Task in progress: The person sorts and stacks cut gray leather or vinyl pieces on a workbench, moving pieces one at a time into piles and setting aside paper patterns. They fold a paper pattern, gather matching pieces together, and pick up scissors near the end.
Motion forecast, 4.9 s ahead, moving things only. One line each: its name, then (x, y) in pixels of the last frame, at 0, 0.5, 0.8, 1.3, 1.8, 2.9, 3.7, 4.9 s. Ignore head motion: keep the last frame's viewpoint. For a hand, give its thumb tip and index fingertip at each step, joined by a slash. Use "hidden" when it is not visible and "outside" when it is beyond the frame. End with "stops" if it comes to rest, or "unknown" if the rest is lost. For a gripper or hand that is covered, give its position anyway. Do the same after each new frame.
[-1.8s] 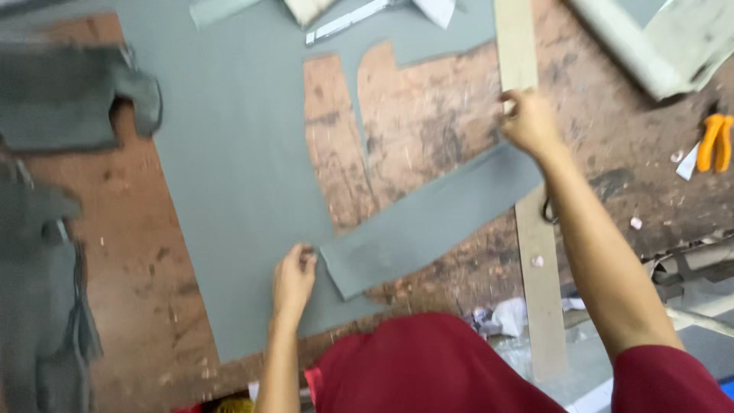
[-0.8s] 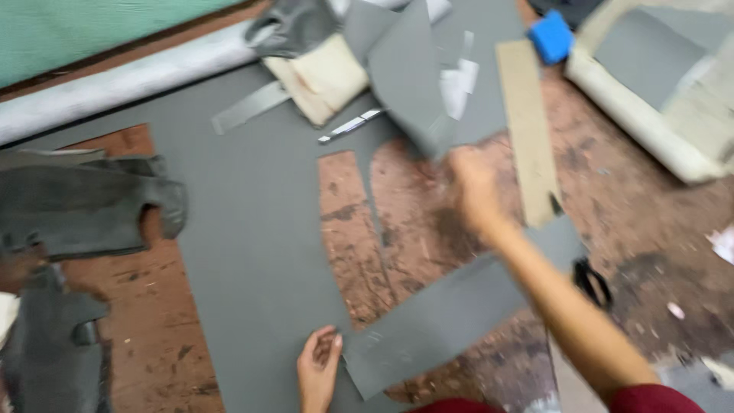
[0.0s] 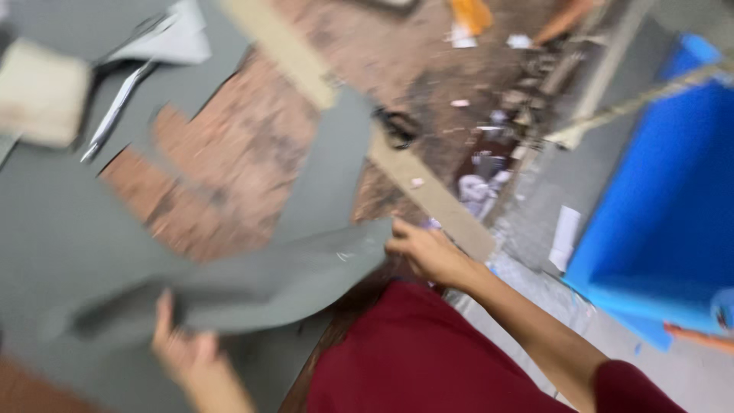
curved gray vinyl strip: (247, 289) (312, 215) (311, 219) (313, 225) stops
bunch of gray vinyl strips with white backing: (143, 29) (143, 29) (143, 29) (143, 29) (143, 29) (63, 14) (287, 190) (354, 198)
left hand: (170, 297)/(179, 276) (250, 329)/(219, 327) (246, 362)/(226, 362) (307, 277)/(290, 266) (325, 290)/(306, 278) (294, 258)/(281, 266) (236, 283)/(199, 215) (314, 232)/(319, 163)
right hand: (414, 253)/(393, 249) (384, 106)/(376, 94) (373, 111)/(364, 98) (221, 83)/(209, 55) (143, 82)/(100, 58) (73, 81)/(60, 70) (296, 144)/(288, 143) (387, 157)/(359, 160)

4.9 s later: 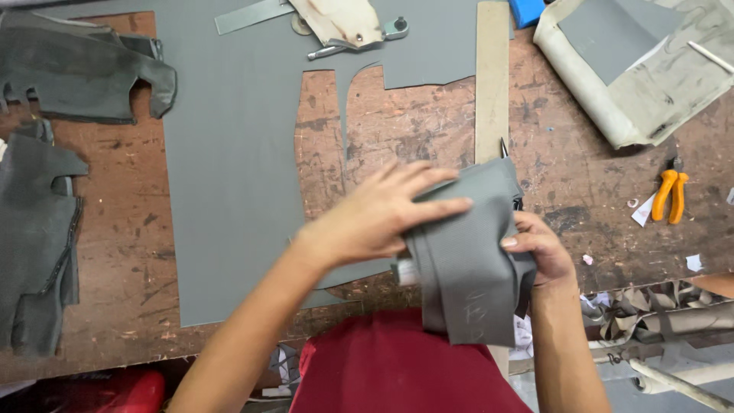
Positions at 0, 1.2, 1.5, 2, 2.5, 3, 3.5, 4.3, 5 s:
straight gray vinyl strip: hidden hidden hidden hidden hidden hidden hidden (413, 253) (339, 268)
curved gray vinyl strip: (361, 271) (361, 271) (361, 271) (361, 271) (361, 271) (361, 271) (361, 271) (411, 252) (319, 285)
bunch of gray vinyl strips with white backing: (470, 252) (350, 223) (353, 229) (346, 208) (318, 247) (377, 237) (406, 225) (412, 247) (347, 262)
left hand: (415, 244)/(473, 206) (364, 240)/(358, 216) (340, 231)/(330, 211) (329, 226)/(323, 200) (285, 244)/(293, 217) (298, 259)/(286, 245) (312, 278)/(290, 260) (400, 271)/(404, 208) (315, 324)/(305, 254)
right hand: (510, 244)/(485, 224) (384, 216)/(385, 176) (406, 247)/(390, 228) (397, 246)/(384, 184) (397, 266)/(373, 224) (473, 228)/(455, 199) (463, 193)/(457, 169) (444, 267)/(450, 229) (374, 257)/(364, 219)

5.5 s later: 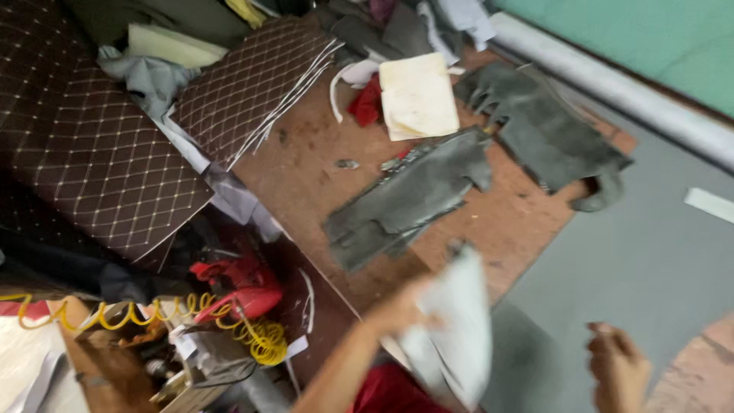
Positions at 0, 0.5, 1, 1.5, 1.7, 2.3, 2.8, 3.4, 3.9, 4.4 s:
straight gray vinyl strip: (453, 327) (259, 41) hidden hidden hidden hidden hidden hidden hidden hidden
curved gray vinyl strip: (453, 327) (259, 39) hidden hidden hidden hidden hidden hidden hidden hidden
bunch of gray vinyl strips with white backing: (453, 327) (256, 26) hidden hidden hidden hidden hidden hidden hidden hidden
cream and dark gray leather piece: outside outside outside outside outside outside outside outside outside (618, 364)
left hand: (448, 329)/(448, 276) (247, 94)/(253, 55) (286, 149)/(281, 126) (502, 368)/(526, 350) (490, 371)/(517, 349) (568, 364)/(584, 341) (568, 362)/(575, 335) (559, 366)/(566, 338) outside (565, 345)/(545, 319)
right hand: (599, 323)/(593, 322) (466, 334)/(472, 329) (472, 352)/(496, 343) (470, 394)/(492, 377) outside outside outside outside outside outside

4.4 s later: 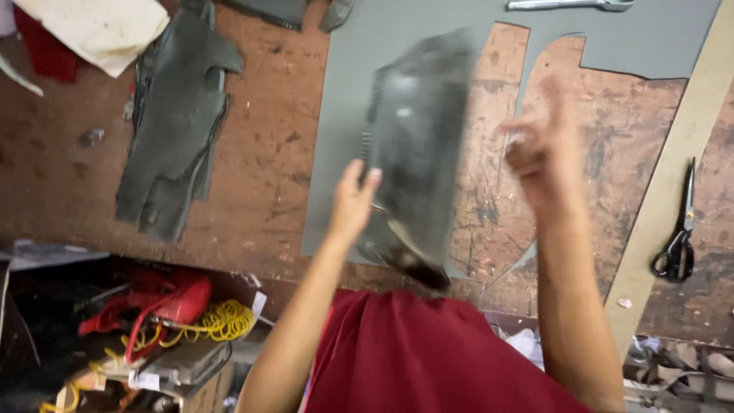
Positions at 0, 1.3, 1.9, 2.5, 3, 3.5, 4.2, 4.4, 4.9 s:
cream and dark gray leather piece: (419, 155) (382, 164) (348, 108) outside stops
dark leather panel with curved notch: (178, 120) (178, 120) (178, 120) (178, 120) (193, 108) (300, 162) (273, 172) (292, 182) (273, 184)
left hand: (379, 169)/(362, 157) (351, 172)/(353, 148) (276, 66)/(283, 24) (169, 87)/(166, 85) (201, 141)/(207, 125) (285, 170)/(284, 145) (261, 134)/(258, 104) (284, 142)/(278, 121) (275, 58)/(256, 13)
right hand: (539, 118)/(552, 86) (419, 197)/(416, 195) (365, 148)/(377, 128) (337, 178)/(343, 159) (305, 169)/(298, 149) (348, 183)/(351, 170) (333, 201)/(342, 193) (340, 214)/(347, 208) (350, 181)/(361, 183)

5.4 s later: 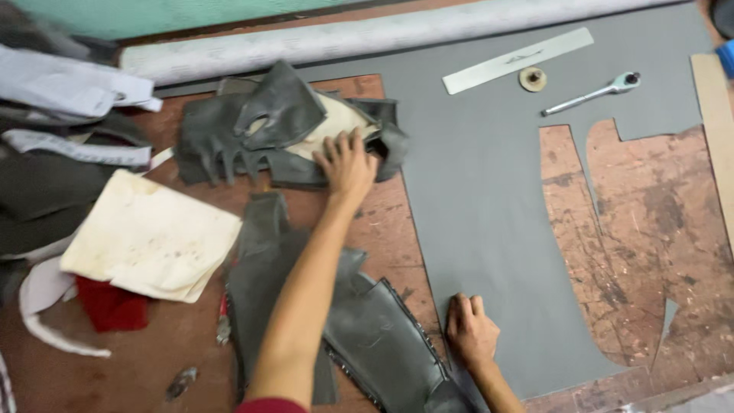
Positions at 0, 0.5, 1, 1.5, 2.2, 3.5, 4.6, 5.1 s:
cream and dark gray leather piece: (307, 117) (293, 122) (405, 293) (409, 285) (387, 232) stops
dark rectangular leather panel: (262, 304) (262, 304) (262, 304) (262, 304) (266, 322) (378, 342) stops
dark leather piece with oval patch and yellow tabs: (264, 216) (264, 216) (264, 216) (264, 216) (264, 216) (278, 290) (506, 274) (507, 277)
dark leather piece with finger-like slits: (281, 158) (277, 142) (345, 321) (323, 322) stops
left hand: (374, 155)/(356, 121) (309, 167)/(313, 148) outside (273, 328)/(244, 315) (230, 326)/(217, 317) (277, 320)/(245, 305) (506, 323)/(498, 276) (332, 318)/(299, 294)
right hand: (454, 305)/(458, 297) (451, 304)/(455, 296) (461, 297)/(459, 287) (442, 338)/(453, 312) (397, 351)/(410, 330) (422, 341)/(422, 336) (535, 359)/(531, 356) (458, 375)/(460, 358)

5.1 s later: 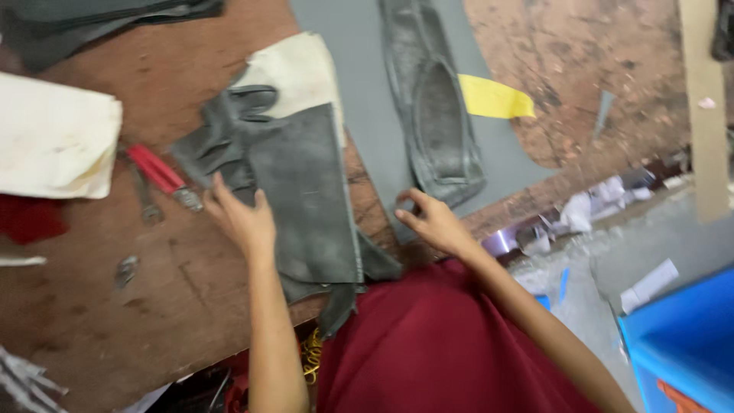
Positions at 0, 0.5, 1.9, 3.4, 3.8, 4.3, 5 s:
cream and dark gray leather piece: (284, 78) (225, 104) (233, 114) stops
dark leather panel with curved notch: (369, 266) (321, 288) (292, 297) stops
dark rectangular leather panel: (304, 197) (259, 224) (253, 232) stops
dark leather piece with oval patch and yellow tabs: (434, 103) (434, 103) (434, 103) (573, 5) (575, 10) stops
dark leather piece with finger-like slits: (220, 155) (159, 200) (163, 205) stops
stack of dark leather panels with olive flap: (103, 23) (103, 23) (251, 30) (329, 155) (425, 88) (445, 95) (581, 15)
left hand: (262, 192)/(215, 172) (240, 233)/(168, 216) (233, 106)/(247, 71) (326, 182)/(300, 182) (389, 127)/(349, 103) (402, 157)/(383, 147) (399, 144)/(386, 146)
right hand: (399, 217)/(403, 203) (306, 232)/(304, 187) (365, 179)/(359, 160) (544, 51)/(542, 26) (480, 91)/(459, 98) (476, 108)/(474, 105) outside

